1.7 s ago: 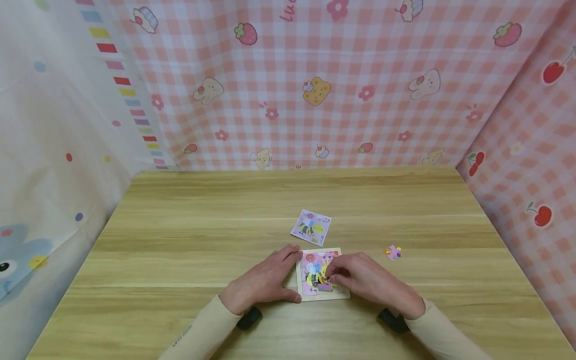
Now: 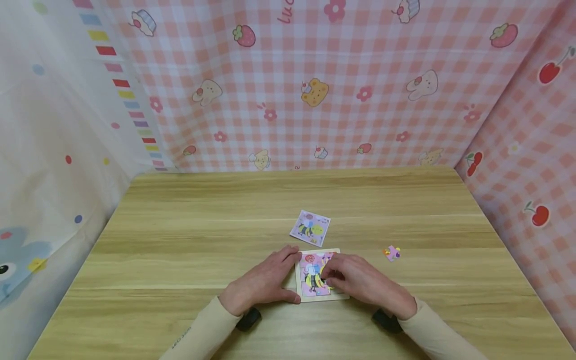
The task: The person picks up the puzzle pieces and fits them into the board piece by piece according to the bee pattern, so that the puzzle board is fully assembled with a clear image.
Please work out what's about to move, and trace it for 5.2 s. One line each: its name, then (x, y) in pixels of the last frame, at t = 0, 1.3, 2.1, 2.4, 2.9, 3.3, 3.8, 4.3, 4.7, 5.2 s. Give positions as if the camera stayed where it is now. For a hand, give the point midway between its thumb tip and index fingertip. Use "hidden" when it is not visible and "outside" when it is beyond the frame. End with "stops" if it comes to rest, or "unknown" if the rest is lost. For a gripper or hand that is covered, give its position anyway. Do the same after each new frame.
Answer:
pink puzzle piece with orange patch: (392, 254) (392, 254) (392, 254) (392, 254) (392, 254) (392, 252) (389, 254) (386, 256) (383, 257) (381, 259)
right hand: (323, 276) (326, 289) (339, 269) (359, 255) (380, 244) (387, 242) (380, 249) (377, 252) stops

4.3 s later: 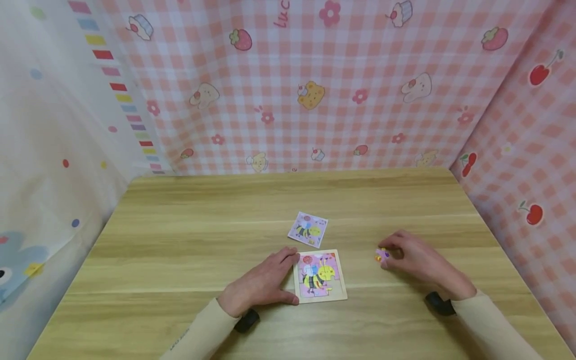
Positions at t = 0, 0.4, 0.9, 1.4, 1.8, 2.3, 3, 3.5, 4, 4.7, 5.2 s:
pink puzzle piece with orange patch: (383, 256) (380, 257) (377, 259) (369, 264) (360, 267) (351, 272) (344, 280) (337, 285) (333, 287) stops
right hand: (374, 252) (372, 255) (371, 253) (366, 256) (358, 260) (350, 265) (342, 270) (336, 273) (334, 274) (339, 285) (339, 294)

